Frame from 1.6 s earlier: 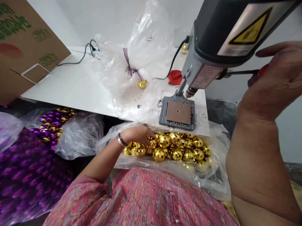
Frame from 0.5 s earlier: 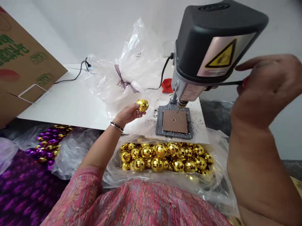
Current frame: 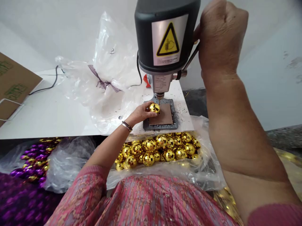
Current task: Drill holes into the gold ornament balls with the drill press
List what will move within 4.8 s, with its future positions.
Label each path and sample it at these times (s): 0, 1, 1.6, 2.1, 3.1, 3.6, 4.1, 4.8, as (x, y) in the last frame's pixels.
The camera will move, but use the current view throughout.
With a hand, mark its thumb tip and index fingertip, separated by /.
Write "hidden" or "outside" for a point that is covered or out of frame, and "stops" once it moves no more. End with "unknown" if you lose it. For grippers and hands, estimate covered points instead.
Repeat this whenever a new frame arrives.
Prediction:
gold faceted ornament ball: (154, 109) (157, 109) (157, 107) (160, 110) (160, 110) (159, 111) (144, 150) hidden
drill press lever with red knob: (193, 56) (194, 61) (196, 63) (196, 64) (187, 84) (192, 62) (193, 46) (200, 42)
left hand: (157, 114)/(156, 104) (159, 116)/(158, 104) (159, 110)/(159, 107) (163, 115)/(161, 104) (162, 115)/(161, 105) (162, 116)/(160, 105) (142, 152)/(149, 137) (123, 158)/(126, 149)
right hand: (214, 0)/(202, 29) (218, 12)/(209, 36) (211, 10)/(211, 35) (210, 19)/(213, 42) (196, 90)/(191, 92) (212, 24)/(200, 47) outside/(194, 31) (196, 44)/(192, 43)

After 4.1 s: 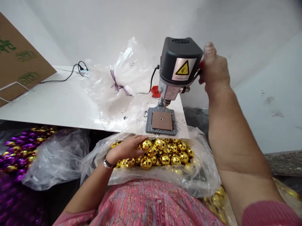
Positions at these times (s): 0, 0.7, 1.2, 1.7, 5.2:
drill press lever with red knob: (198, 72) (206, 69) stops
left hand: (143, 151)/(150, 138) (123, 154)/(127, 146) (119, 157)/(122, 149) (114, 160)/(118, 152) unknown
right hand: (214, 40)/(199, 63) (199, 72)/(197, 70) unknown

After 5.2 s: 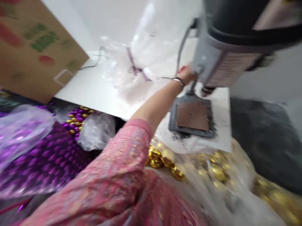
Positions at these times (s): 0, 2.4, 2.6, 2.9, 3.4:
clear plastic bag of gold balls: (193, 173) (170, 163) (166, 159) (161, 157) (153, 145)

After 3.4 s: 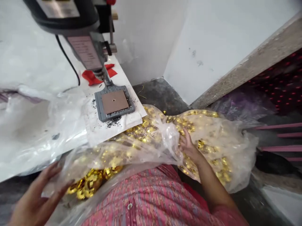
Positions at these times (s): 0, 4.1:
clear plastic bag of gold balls: (113, 160) (118, 183)
right hand: (176, 143)/(177, 126) (225, 148)/(206, 144)

